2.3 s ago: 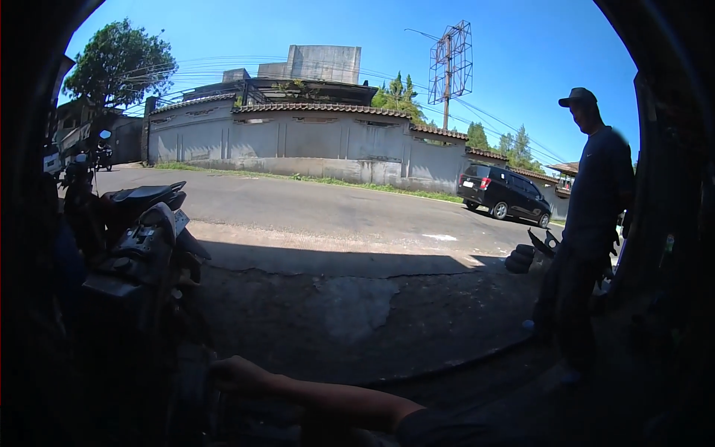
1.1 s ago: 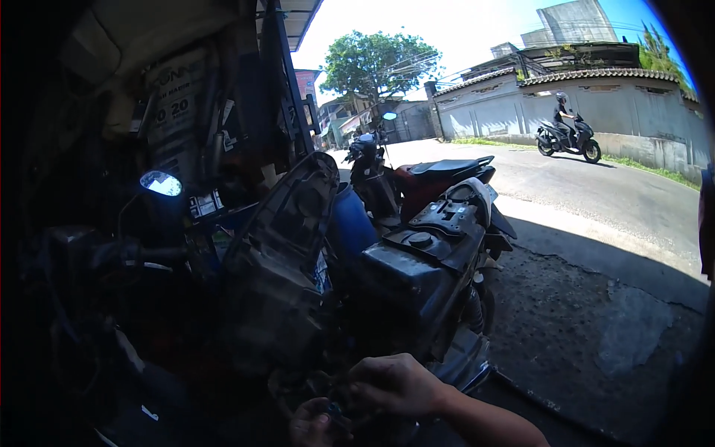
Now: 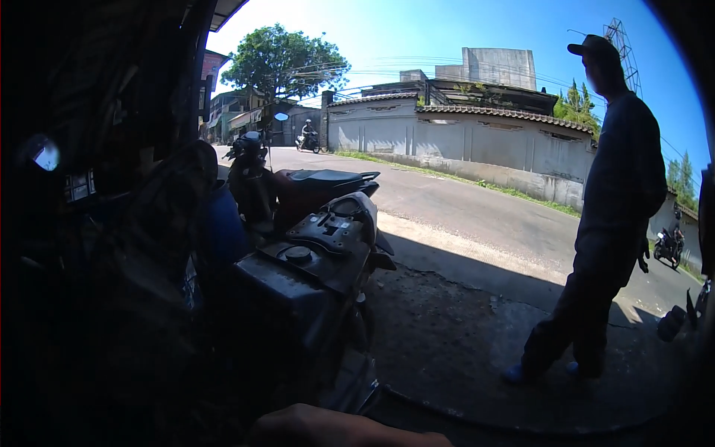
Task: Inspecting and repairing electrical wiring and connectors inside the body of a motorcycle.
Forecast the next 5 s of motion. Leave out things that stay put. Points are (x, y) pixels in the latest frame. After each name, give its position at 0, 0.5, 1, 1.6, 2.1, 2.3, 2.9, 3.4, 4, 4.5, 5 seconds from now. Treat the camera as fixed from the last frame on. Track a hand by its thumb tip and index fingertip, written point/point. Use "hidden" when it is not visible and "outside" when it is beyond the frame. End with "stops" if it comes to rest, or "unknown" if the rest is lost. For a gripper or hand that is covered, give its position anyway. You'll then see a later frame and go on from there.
right hand: (265, 436)/(254, 427) outside outside outside outside (230, 436)/(218, 382) (277, 402)/(266, 370) outside outside outside outside

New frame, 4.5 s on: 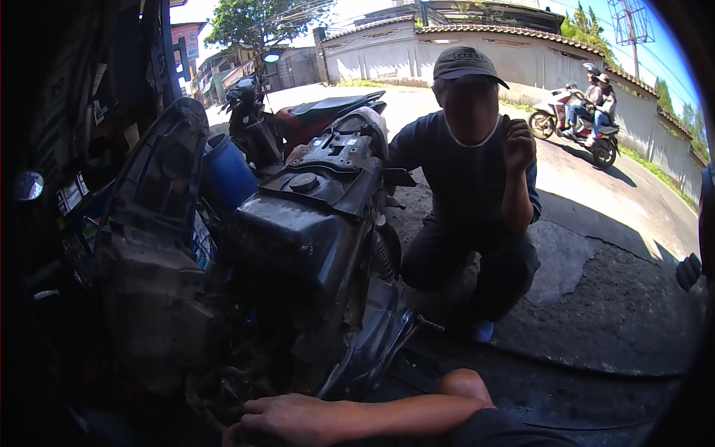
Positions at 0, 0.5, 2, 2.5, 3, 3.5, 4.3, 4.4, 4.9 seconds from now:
left hand: (250, 445)/(241, 424) outside/(244, 423) (263, 443)/(244, 420) (271, 441)/(249, 418) outside/(250, 430) outside/(251, 429) outside/(257, 428) outside/(259, 427) unknown
right hand: (282, 444)/(249, 425) (281, 446)/(251, 430) (292, 432)/(265, 418) (290, 429)/(267, 417) (276, 442)/(255, 425) outside/(259, 432) outside/(264, 437) outside/(263, 438) outside/(264, 435)

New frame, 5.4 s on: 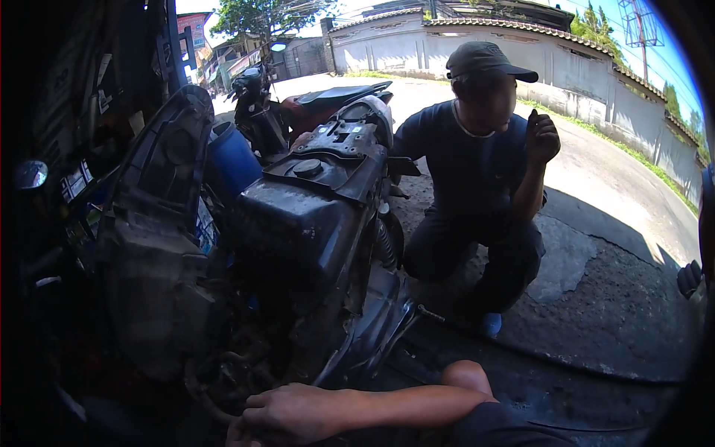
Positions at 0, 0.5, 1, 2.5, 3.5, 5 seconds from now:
fuel injector with teal socket: hidden hidden hidden (240, 427) (245, 422) (206, 394)
left hand: (254, 440)/(250, 417) (256, 441)/(249, 415) (257, 442)/(249, 416) (245, 437)/(231, 415) (250, 431)/(235, 410) (220, 404)/(191, 389)
right hand: (269, 439)/(256, 422) (271, 438)/(255, 422) (271, 441)/(254, 423) (286, 422)/(265, 413) (281, 425)/(265, 413) (219, 374)/(215, 366)

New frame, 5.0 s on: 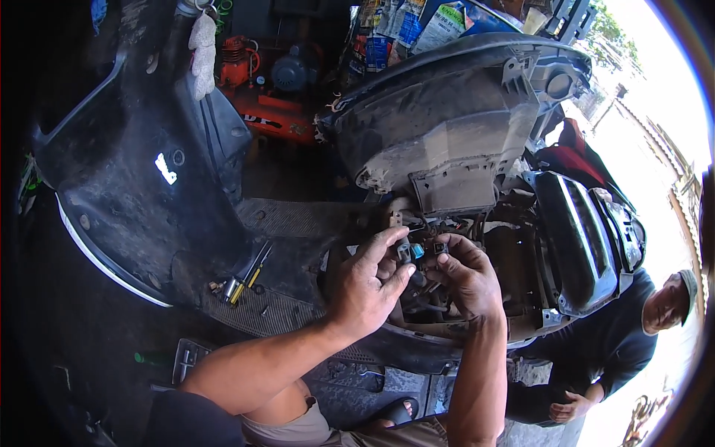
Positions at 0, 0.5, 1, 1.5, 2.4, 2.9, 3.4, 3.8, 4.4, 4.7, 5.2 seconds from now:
fuel injector with teal socket: (409, 251) (417, 240) (419, 225) (425, 224) (417, 216) (308, 233) (271, 270) (272, 275) (263, 280) hidden hidden
dark grey wiring connector plug: (440, 248) (441, 245) (440, 232) (443, 234) (432, 232) (425, 227) (424, 232) (427, 236) (425, 235) (419, 236) (433, 243)
left hand: (406, 270)/(402, 231) (412, 257)/(410, 219) (415, 240)/(411, 204) (424, 240)/(420, 205) (419, 232)/(410, 200) (309, 236)/(305, 221) (278, 275)/(268, 255) (276, 280)/(266, 262) (270, 286)/(256, 267) (277, 273)/(262, 255) (420, 249)/(424, 235)
right hand: (441, 253)/(437, 240) (440, 250)/(433, 239) (435, 235)/(439, 228) (442, 237)/(437, 231) (425, 245)/(433, 233) (426, 242)/(432, 230) (426, 247)/(433, 231) (431, 249)/(438, 235) (427, 249)/(435, 234) (422, 249)/(429, 232) (426, 254)/(434, 237)

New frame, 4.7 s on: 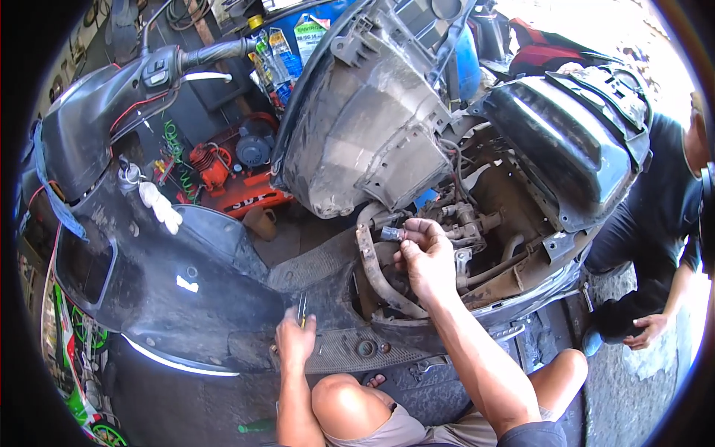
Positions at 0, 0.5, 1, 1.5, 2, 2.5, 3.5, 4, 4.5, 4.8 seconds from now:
dark grey wiring connector plug: (391, 234) (405, 234) (402, 236) (379, 237) (380, 237) (380, 239) (397, 247) (401, 249) (400, 256) (402, 255)
left hand: (312, 316)/(297, 308) (399, 244)/(398, 230) (403, 242)/(400, 233) (391, 230)/(389, 225) (379, 254)/(382, 221) (375, 252)/(381, 227) (393, 259)/(395, 239) (404, 257)/(399, 237) (404, 259)/(398, 247) (403, 259)/(401, 249)
right hand: (406, 241)/(406, 223) (411, 244)/(413, 225) (408, 245)/(412, 230) (409, 382)/(402, 368) (423, 393)/(420, 376) (415, 393)/(418, 375) (415, 394)/(415, 375) (422, 391)/(418, 374) stops

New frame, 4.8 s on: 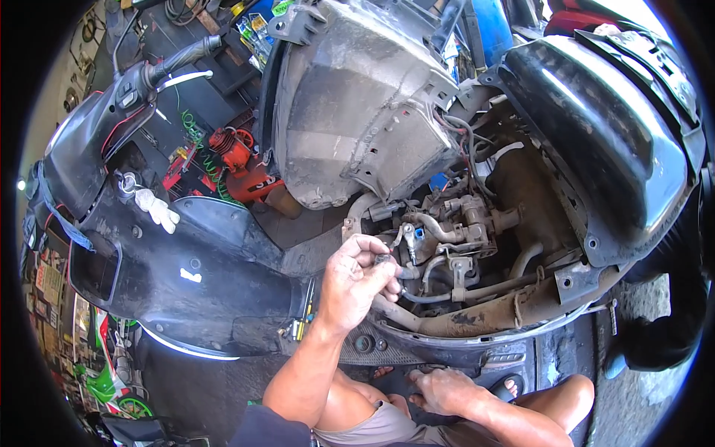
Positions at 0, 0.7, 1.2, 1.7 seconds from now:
dark grey wiring connector plug: (383, 259) (391, 250) (370, 250) hidden
left hand: (388, 262)/(387, 250) (376, 247)/(393, 234) (321, 244)/(324, 234) (328, 343)/(322, 337)
right hand: (414, 396)/(415, 376) (413, 396)/(414, 377) (414, 399)/(416, 380) (396, 386)/(396, 378)

